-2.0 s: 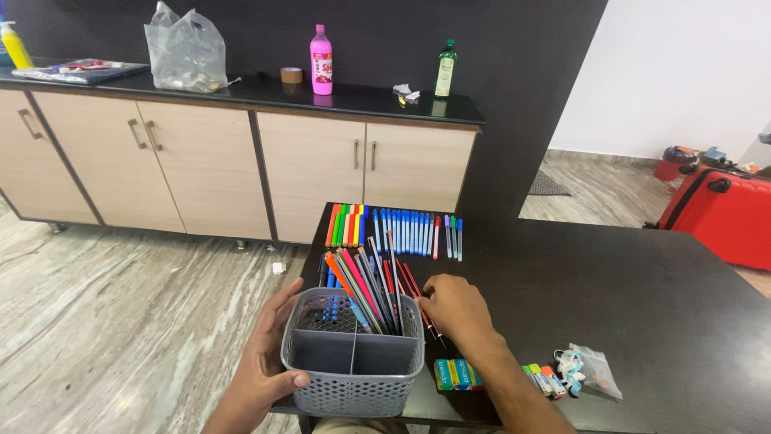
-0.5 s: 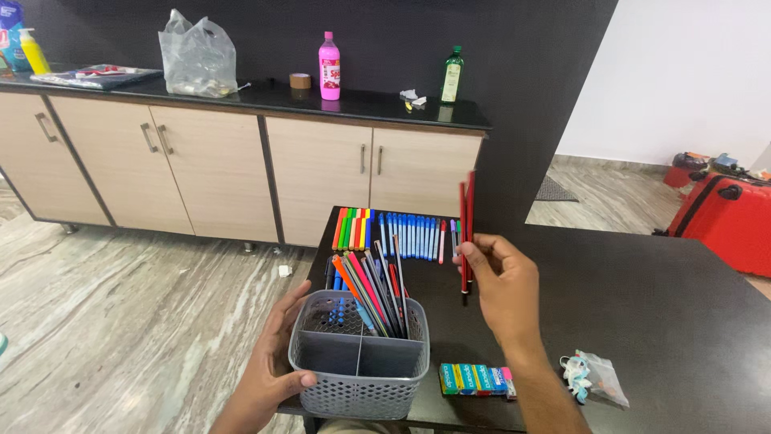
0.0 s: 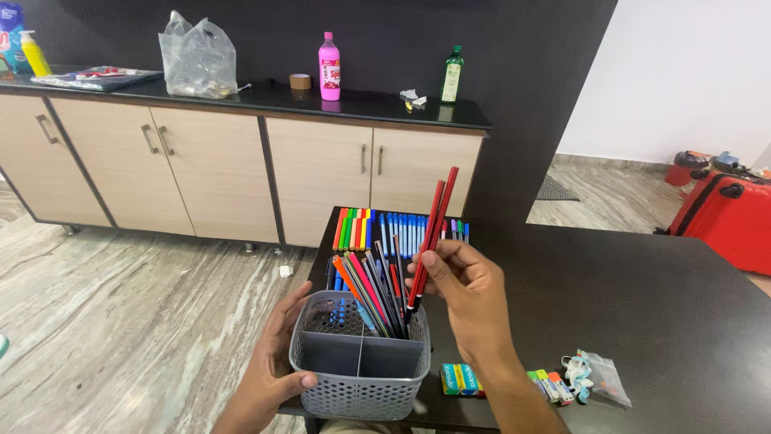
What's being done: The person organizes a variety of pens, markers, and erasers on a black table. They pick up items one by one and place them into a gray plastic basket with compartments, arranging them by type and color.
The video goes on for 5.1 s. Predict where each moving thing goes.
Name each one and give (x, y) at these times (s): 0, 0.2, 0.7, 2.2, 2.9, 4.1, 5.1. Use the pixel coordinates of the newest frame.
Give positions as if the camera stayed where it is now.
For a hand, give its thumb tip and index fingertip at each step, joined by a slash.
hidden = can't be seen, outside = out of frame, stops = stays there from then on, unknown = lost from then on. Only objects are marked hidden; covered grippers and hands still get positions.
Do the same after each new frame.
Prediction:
pair of red pencils: (431, 241) (420, 258) (403, 284) (374, 291) (374, 291) hidden hidden
second pair of red pencils: (396, 282) (396, 282) (396, 282) (404, 287) (437, 286) (405, 290) hidden
bundle of assorted pencils: (373, 292) (373, 292) (373, 292) (373, 292) (373, 292) (373, 292) (389, 289)
right hand: (425, 257)/(418, 258) (411, 278)/(408, 275) (407, 297)/(410, 286) (406, 309)/(415, 302) (451, 302)/(459, 301) (394, 309)/(404, 292) (369, 302)/(364, 269)

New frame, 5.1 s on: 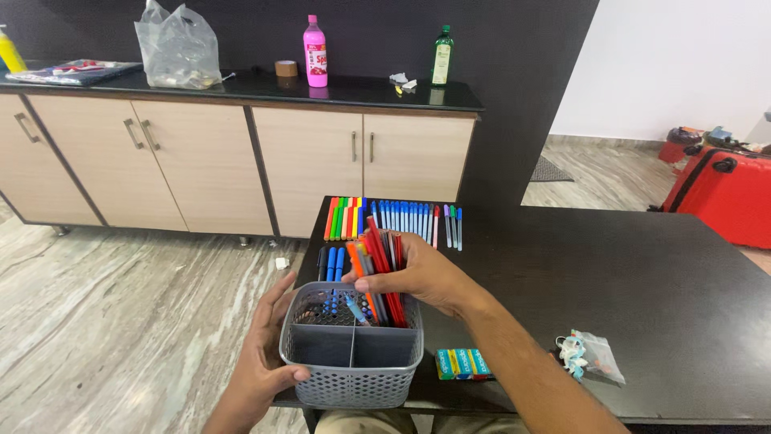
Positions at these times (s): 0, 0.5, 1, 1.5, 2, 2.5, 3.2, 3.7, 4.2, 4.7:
gray plastic basket with compartments: (352, 345) (352, 344) (349, 345) (352, 346) (356, 348) (389, 348) (453, 343) stops
bundle of assorted pencils: (381, 277) (376, 277) (366, 282) (366, 282) (366, 282) (366, 282) (366, 282) (366, 282) (366, 282) (445, 266)
row of colorful erasers: (479, 364) (479, 364) (479, 364) (504, 365) (509, 358) (533, 352) (574, 361) (643, 372) stops
left hand: (313, 374)/(291, 277) (311, 371)/(293, 280) (310, 374)/(297, 284) (309, 374)/(298, 286) (314, 380)/(303, 291) (355, 379)/(338, 290) (401, 378)/(389, 271) (383, 247)/(360, 247) (381, 261)/(369, 259) (378, 265)/(372, 256)
right hand: (360, 291)/(355, 257) (349, 296)/(353, 259) (406, 296)/(412, 248) (441, 393)/(419, 347) (447, 385)/(422, 354) (480, 375)/(457, 343) (515, 375)/(498, 331) (538, 318)/(541, 298) (554, 323)/(559, 292) (421, 290)/(474, 196)

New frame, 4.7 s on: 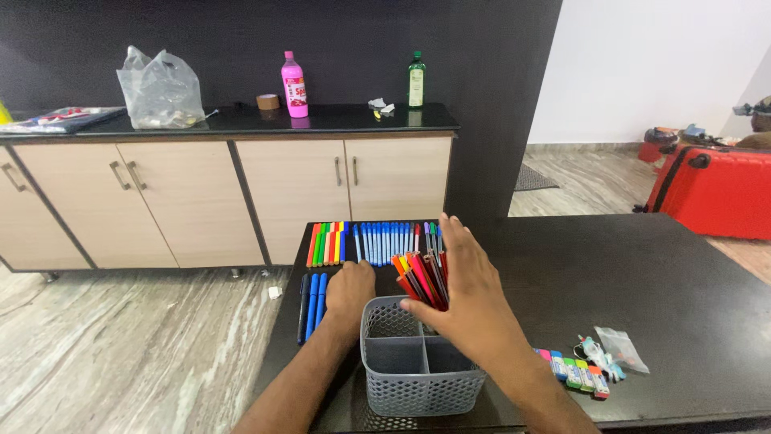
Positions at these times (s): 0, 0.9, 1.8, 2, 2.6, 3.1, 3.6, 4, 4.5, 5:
bundle of assorted pencils: (424, 282) (428, 289) (427, 292) (432, 290) (431, 307) stops
bunch of blue-capped clear pens: hidden hidden hidden hidden hidden (315, 254) hidden hidden (361, 315) (375, 327)
left hand: (365, 286)/(360, 277) (363, 286)/(357, 268) (362, 286)/(358, 259) (361, 286)/(358, 261) (357, 282)/(354, 258) (322, 209)/(312, 178) (361, 226)/(350, 197) (373, 250)/(368, 220) (370, 283)/(366, 257) (380, 301)/(373, 268)
right hand: (401, 308)/(444, 213) (407, 299)/(429, 229) (396, 339)/(422, 230) (414, 311)/(433, 219) (443, 288)/(445, 236) (420, 262)/(411, 228) (370, 248)/(360, 198) (375, 243)/(365, 224) (371, 274)/(366, 264) (373, 294)/(364, 273)

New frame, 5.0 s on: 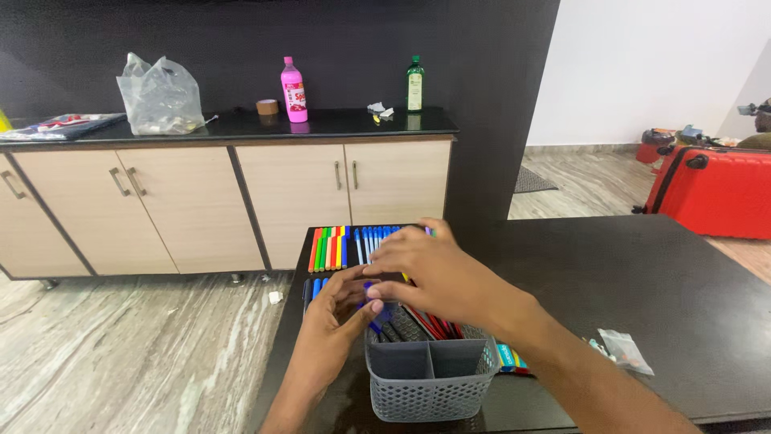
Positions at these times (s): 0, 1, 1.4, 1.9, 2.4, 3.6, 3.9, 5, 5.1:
bundle of assorted pencils: (436, 323) (451, 295) (439, 295) (436, 295) (432, 285) (431, 296) stops
left hand: (380, 303)/(372, 270) (393, 317)/(386, 281) (395, 318)/(384, 278) (382, 317)/(366, 271) (383, 316)/(367, 272) (384, 324)/(374, 277) (379, 333)/(380, 285) (302, 259)/(293, 250) (305, 258)/(298, 251)
right hand: (373, 295)/(364, 274) (428, 280)/(422, 276) (417, 303)/(416, 261) (454, 305)/(470, 242) (409, 339)/(429, 302) (478, 301)/(485, 284) (512, 297)/(509, 296) (522, 294)/(520, 302) (501, 274)/(503, 278)

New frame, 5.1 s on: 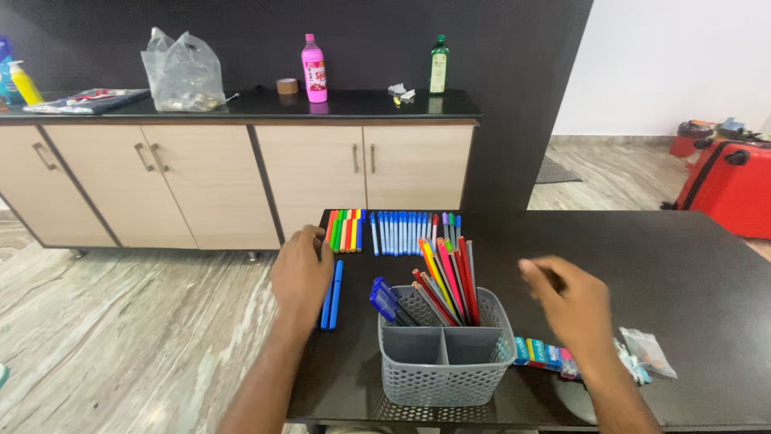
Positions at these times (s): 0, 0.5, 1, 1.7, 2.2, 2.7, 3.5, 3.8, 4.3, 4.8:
three pens with purple, green and blue caps: (452, 229) (452, 229) (456, 230) (460, 234) (462, 233) (483, 190) (419, 250) (408, 286) (385, 283) (405, 302)
left hand: (326, 242)/(319, 235) (329, 252)/(330, 246) (330, 251)/(331, 247) (328, 250)/(328, 246) (327, 251)/(327, 247) (324, 242)/(325, 236) (418, 270)/(407, 203) (425, 283)/(432, 241) (409, 291)/(416, 273) (424, 311)/(431, 298)
right hand: (524, 269)/(526, 274) (457, 236)/(456, 228) (452, 246)/(456, 242) (465, 247)/(474, 248) (469, 251)/(479, 248) (495, 208)/(497, 205) (441, 273)/(426, 270) (429, 309)/(411, 304) (437, 314)/(427, 279) (418, 308)/(401, 252)

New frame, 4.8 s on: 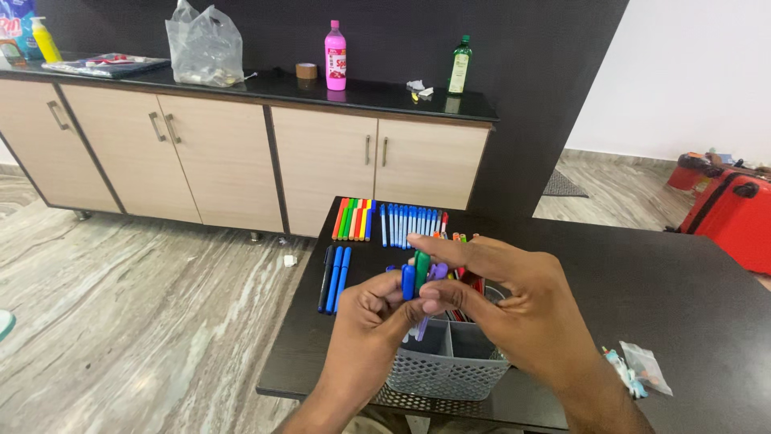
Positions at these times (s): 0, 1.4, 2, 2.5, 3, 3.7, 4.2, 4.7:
three pens with purple, green and blue caps: (420, 289) (415, 273) (407, 302) stops
three blue and black markers: (335, 278) (335, 278) (335, 278) (336, 270) (336, 272) (323, 283) (319, 246) (417, 236)
left hand: (432, 301)/(440, 289) (365, 268)/(364, 246) (340, 270)/(341, 250) (357, 282)/(326, 269) (329, 282)/(327, 276) (321, 305)/(319, 291) (319, 269)/(312, 253) (415, 275)/(425, 256)
right hand: (429, 297)/(417, 239) (406, 269)/(407, 240) (405, 285)/(410, 255) (458, 282)/(459, 271) (494, 291)/(497, 283) (520, 299)/(517, 298) (592, 271)/(584, 257) (438, 252)/(431, 167)

